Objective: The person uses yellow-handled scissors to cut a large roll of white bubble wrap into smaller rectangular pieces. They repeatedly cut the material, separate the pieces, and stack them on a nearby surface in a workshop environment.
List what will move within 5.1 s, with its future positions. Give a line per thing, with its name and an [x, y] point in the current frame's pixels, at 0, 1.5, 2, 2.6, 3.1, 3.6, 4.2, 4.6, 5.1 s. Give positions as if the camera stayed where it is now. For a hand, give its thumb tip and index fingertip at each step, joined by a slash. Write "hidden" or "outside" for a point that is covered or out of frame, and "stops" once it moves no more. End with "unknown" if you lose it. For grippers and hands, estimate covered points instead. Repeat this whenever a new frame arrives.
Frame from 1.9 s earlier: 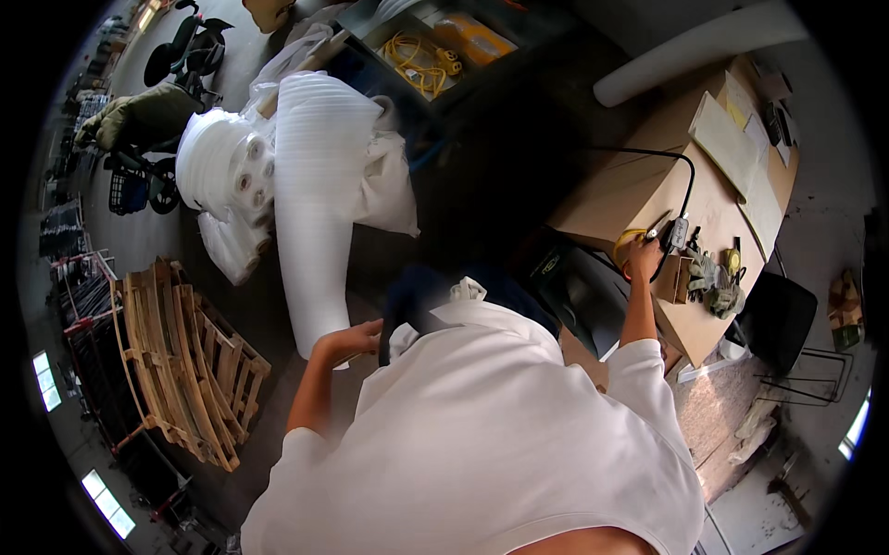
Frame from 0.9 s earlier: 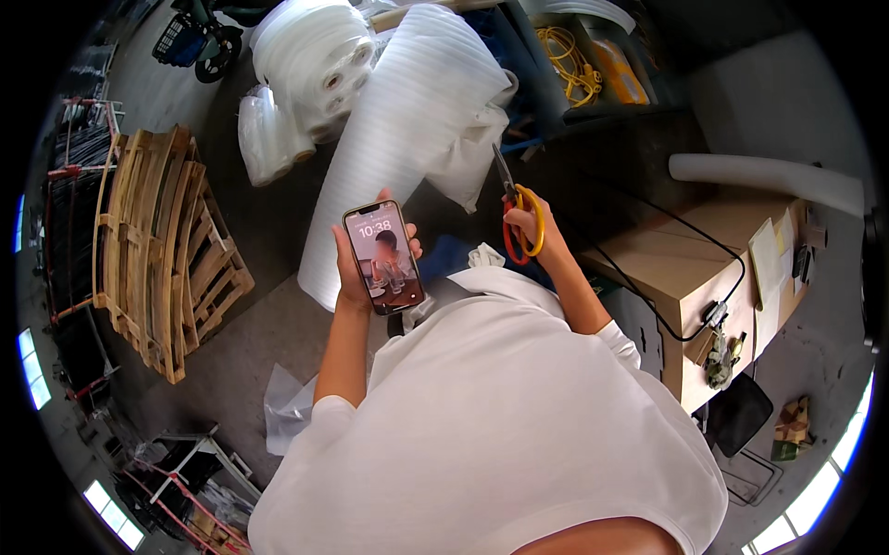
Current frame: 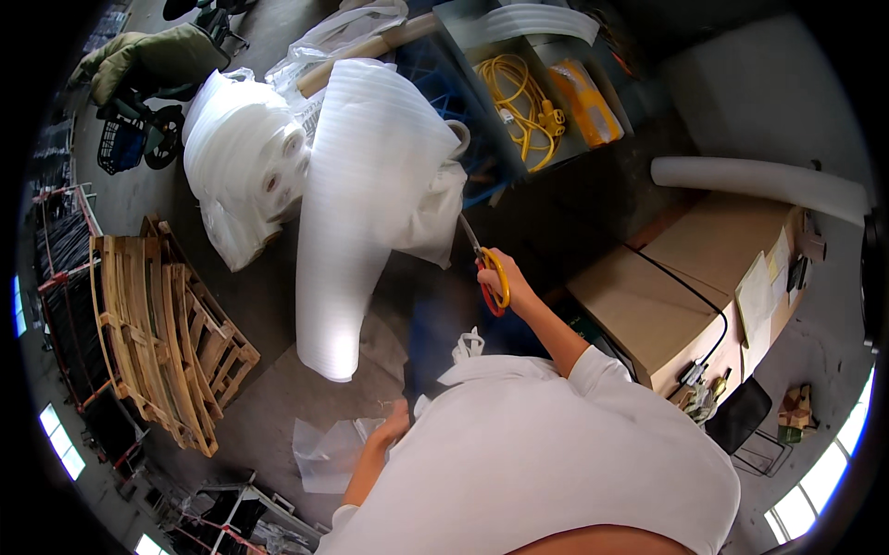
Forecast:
yellow-handled scissors: [485, 264] [500, 253] [388, 210] [306, 186] [99, 192] [286, 135] [621, 162] [630, 223] [696, 399]
large roll of white foam wrap: [354, 201] [372, 197] [356, 237] [319, 258] [230, 283] [228, 319] [371, 312] [409, 333] [366, 398]
left hand: [415, 416]/[417, 406] [348, 262]/[353, 262] [374, 246]/[379, 245] [256, 358]/[264, 351] [139, 430]/[140, 412] [146, 514]/[134, 491] [327, 505]/[326, 497] [349, 495]/[348, 497] [240, 548]/[239, 548]
right hand: [480, 276]/[482, 265] [488, 259]/[494, 260] [375, 214]/[384, 206] [286, 185]/[291, 169] [58, 191]/[54, 180] unknown

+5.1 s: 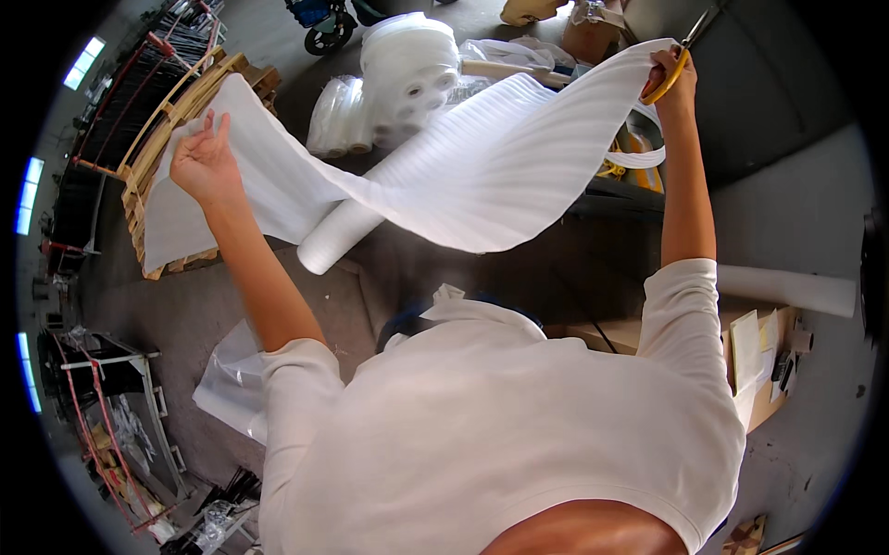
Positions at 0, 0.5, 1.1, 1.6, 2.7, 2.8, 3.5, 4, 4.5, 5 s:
yellow-handled scissors: [679, 60] [710, 76] [672, 88] [584, 195] [524, 401] [521, 405] [330, 428] [331, 379] [336, 353] [386, 408]
large roll of white foam wrap: [438, 169] [423, 123] [445, 104] [406, 109] [435, 272] [443, 271] [413, 281] [402, 277] [410, 271] [418, 274]
left hand: [201, 133]/[202, 129] [116, 144]/[114, 146] [178, 130]/[174, 138] [460, 166]/[465, 162] [340, 305]/[347, 307] [342, 308]/[348, 310] [370, 333]/[367, 343] [365, 343]/[361, 343] [355, 324]/[353, 325] [340, 301]/[336, 301]
right hand: [654, 52]/[669, 53] [683, 73]/[701, 77] [656, 81]/[666, 81] [573, 158]/[570, 171] [511, 391]/[522, 393] [515, 395]/[522, 399] [323, 423]/[338, 416] [315, 381]/[331, 368] [332, 347]/[335, 344] [399, 400]/[399, 404]

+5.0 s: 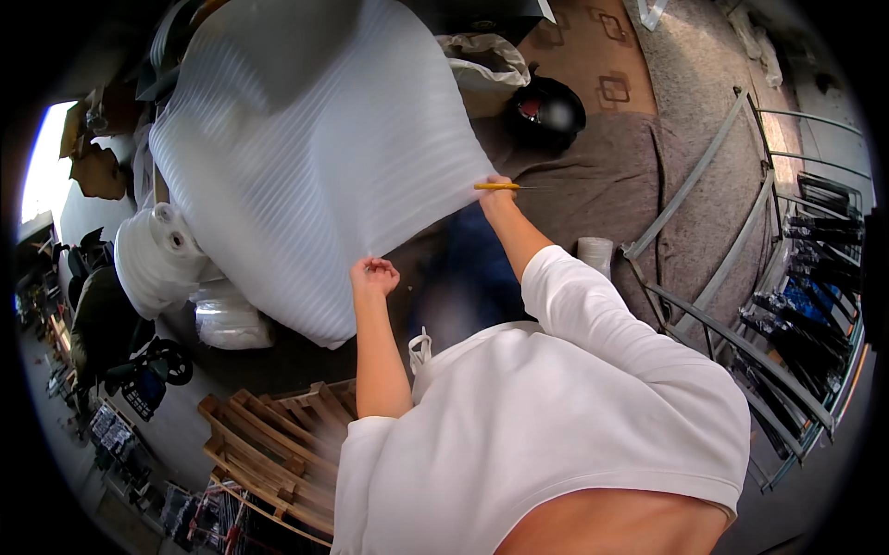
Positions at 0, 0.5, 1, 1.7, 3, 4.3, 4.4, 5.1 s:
yellow-handled scissors: [506, 186] [548, 208] [443, 270] [427, 264] [383, 189] [364, 164] [362, 163] [350, 149]
large roll of white foam wrap: [320, 166] [333, 179] [323, 205] [325, 205] [307, 178] [305, 170] [304, 168] [298, 136]
left hand: [369, 256]/[371, 261] [392, 257]/[393, 258] [406, 246]/[403, 247] [407, 254]/[403, 253] [415, 284]/[411, 285] [374, 201]/[344, 192] [370, 189]/[337, 178] [343, 175]/[337, 151]
right hand: [491, 170]/[498, 171] [527, 206]/[530, 194] [434, 285]/[427, 274] [407, 253]/[416, 263] [362, 181]/[379, 196] [358, 169]/[362, 173] [356, 169]/[359, 173] [334, 147]/[349, 164]

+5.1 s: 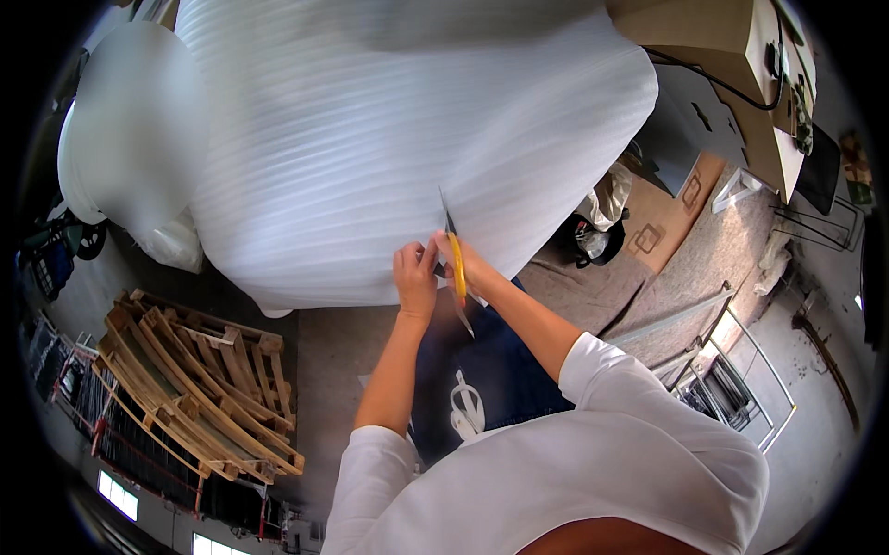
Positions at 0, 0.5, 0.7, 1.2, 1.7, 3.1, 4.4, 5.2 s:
yellow-handled scissors: [453, 247] [448, 237] [450, 234] [450, 184] [453, 158] [457, 131] [448, 72] [415, 72]
large roll of white foam wrap: [396, 153] [377, 156] [370, 159] [368, 132] [365, 125] [362, 103] [314, 53] [297, 14]
left hand: [422, 260]/[437, 236] [420, 265]/[434, 235] [419, 269]/[434, 240] [409, 282]/[427, 255] [402, 321]/[415, 291] [423, 154]/[434, 136] [415, 86]/[404, 43] [385, 73]/[393, 50]
right hand: [439, 230]/[438, 257] [436, 214]/[434, 241] [441, 211]/[437, 236] [438, 160]/[434, 185] [437, 148]/[440, 163] [446, 105]/[444, 139] [431, 71]/[435, 80] [413, 48]/[400, 88]

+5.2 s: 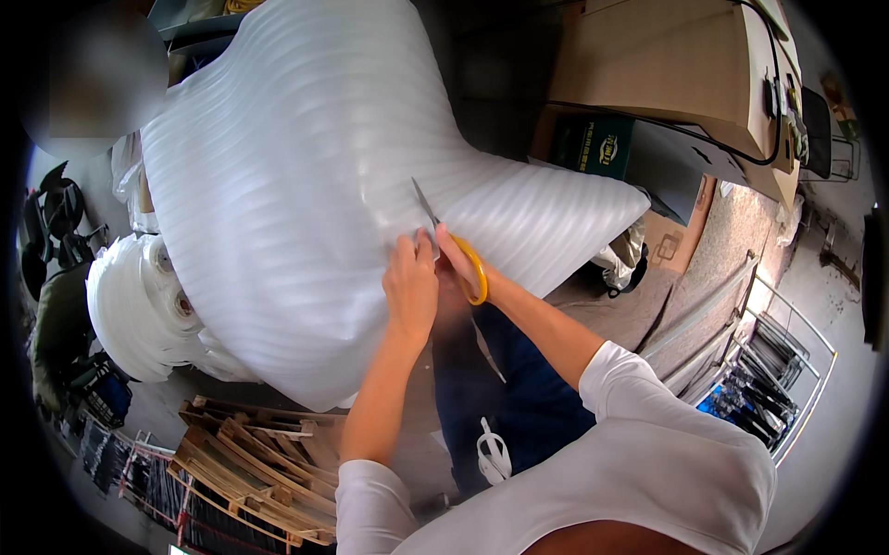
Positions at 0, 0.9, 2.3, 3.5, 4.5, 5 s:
yellow-handled scissors: [449, 246] [439, 213] [433, 134] [324, 68] [590, 220] [667, 105]
large roll of white foam wrap: [313, 208] [304, 213] [301, 177] [272, 249] [344, 268] [376, 287]
left hand: [423, 255]/[423, 231] [391, 310]/[405, 275] [415, 252]/[426, 205] [376, 376]/[372, 349] [376, 343]/[355, 325] [376, 395]/[397, 382]
right hand: [441, 223]/[439, 261] [437, 188]/[411, 228] [423, 93]/[410, 150] [294, 34]/[303, 75] [552, 220]/[556, 199] [623, 103]/[617, 93]

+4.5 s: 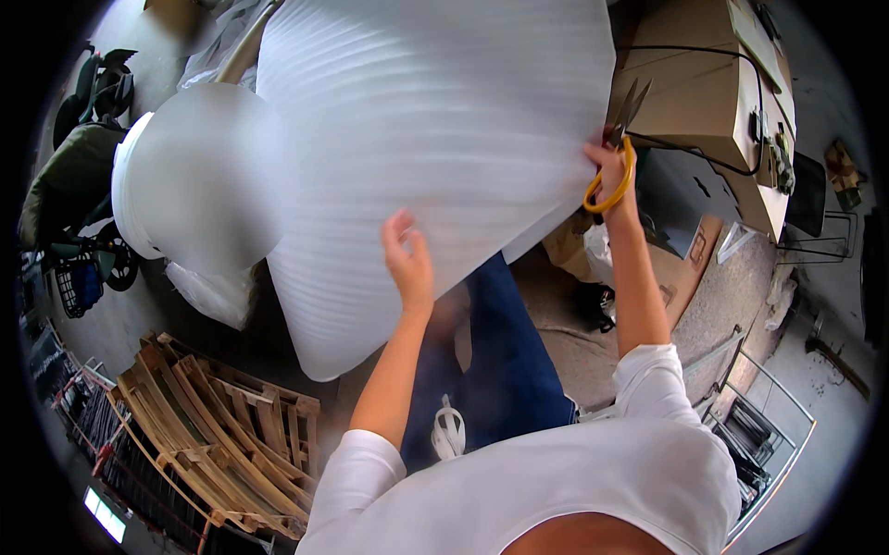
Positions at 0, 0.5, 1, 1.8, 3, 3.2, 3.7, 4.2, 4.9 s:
yellow-handled scissors: [615, 151] [669, 96] [650, 139] [430, 402] [421, 443] [402, 438] [404, 436] [402, 433] [398, 425]
large roll of white foam wrap: [417, 153] [413, 216] [409, 232] [383, 300] [386, 321] [379, 326] [370, 324] [370, 329] [367, 333]
left hand: [416, 233]/[403, 210] [360, 359]/[383, 357] [355, 361]/[368, 357] [382, 367]/[390, 362] [387, 396]/[388, 393] [390, 396]/[389, 393] [391, 399]/[390, 398] [390, 403]/[389, 403] [388, 410]/[387, 408]
right hand: [589, 146]/[593, 135] [640, 93]/[637, 89] [634, 133]/[634, 139] [423, 395]/[422, 400] [408, 451]/[414, 433] [393, 450]/[395, 430] [400, 451]/[396, 432] [395, 439]/[393, 431] [393, 419]/[392, 422]

